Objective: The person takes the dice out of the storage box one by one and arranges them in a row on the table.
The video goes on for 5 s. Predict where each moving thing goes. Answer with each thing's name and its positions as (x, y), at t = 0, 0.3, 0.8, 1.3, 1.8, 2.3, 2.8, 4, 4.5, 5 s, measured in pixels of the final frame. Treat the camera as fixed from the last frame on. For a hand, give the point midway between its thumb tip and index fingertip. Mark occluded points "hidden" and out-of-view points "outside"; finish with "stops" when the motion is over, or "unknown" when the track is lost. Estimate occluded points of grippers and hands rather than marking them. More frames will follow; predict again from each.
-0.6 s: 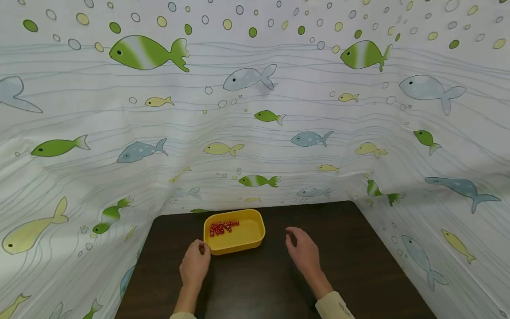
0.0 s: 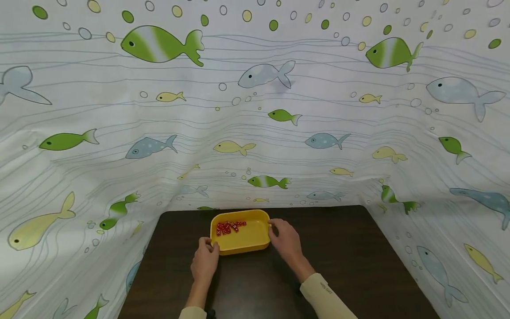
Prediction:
red die: (245, 223) (245, 223) (245, 223) (244, 224) (246, 225) (248, 225) (262, 220) (280, 228) stops
right hand: (265, 228) (251, 223) (245, 222) (239, 227) (242, 230) (242, 229) (254, 225) (274, 234) stops

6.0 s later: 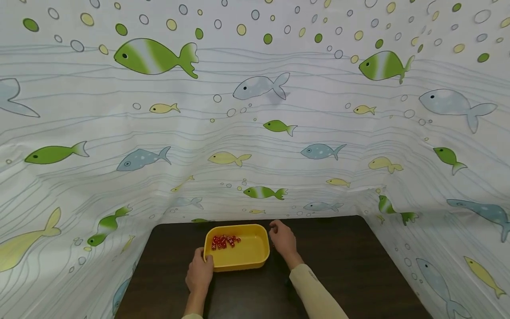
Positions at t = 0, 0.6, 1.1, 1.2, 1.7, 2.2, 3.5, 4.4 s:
red die: (238, 239) (238, 239) (238, 239) (238, 239) (239, 241) (240, 241) (249, 231) (265, 225)
right hand: (266, 230) (240, 239) (234, 244) (233, 244) (233, 246) (234, 248) (241, 236) (257, 228)

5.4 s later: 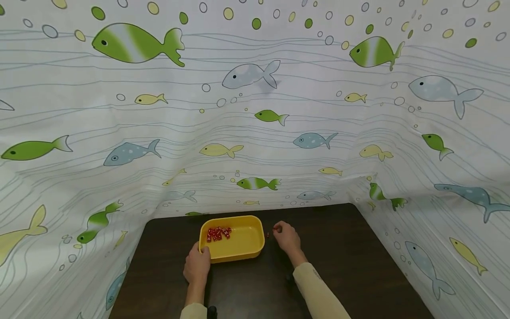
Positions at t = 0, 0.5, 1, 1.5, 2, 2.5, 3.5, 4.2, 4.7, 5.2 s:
right hand: (270, 232) (269, 236) (269, 238) (266, 236) (269, 234) (270, 230) (246, 228) (231, 237) (225, 239) (224, 239)

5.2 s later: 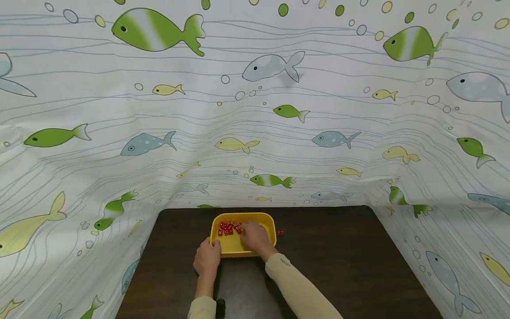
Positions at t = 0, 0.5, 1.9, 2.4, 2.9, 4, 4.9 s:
red die: (240, 230) (239, 231) (241, 233) (242, 234) (242, 231) (261, 224) (281, 219)
right hand: (235, 235) (234, 236) (234, 239) (234, 240) (235, 237) (250, 227) (276, 221)

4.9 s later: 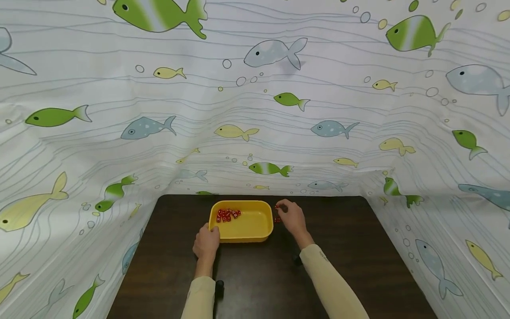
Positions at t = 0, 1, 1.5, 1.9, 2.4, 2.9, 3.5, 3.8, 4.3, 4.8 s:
red die: (278, 207) (284, 216) (283, 217) stops
right hand: (273, 209) (279, 218) (278, 217) (278, 218) (280, 213) (267, 209) (246, 211) (231, 217) (219, 222) (217, 222)

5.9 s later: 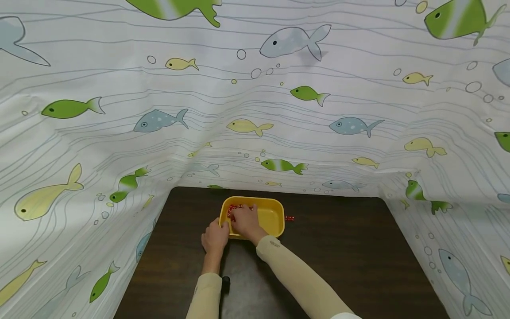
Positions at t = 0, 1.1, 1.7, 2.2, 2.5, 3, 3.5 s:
red die: (233, 217) (239, 214) (247, 214) (255, 211) (263, 209) (282, 206) (295, 210)
right hand: (227, 223) (230, 218) (240, 216) (249, 212) (258, 211) (278, 207) (292, 211)

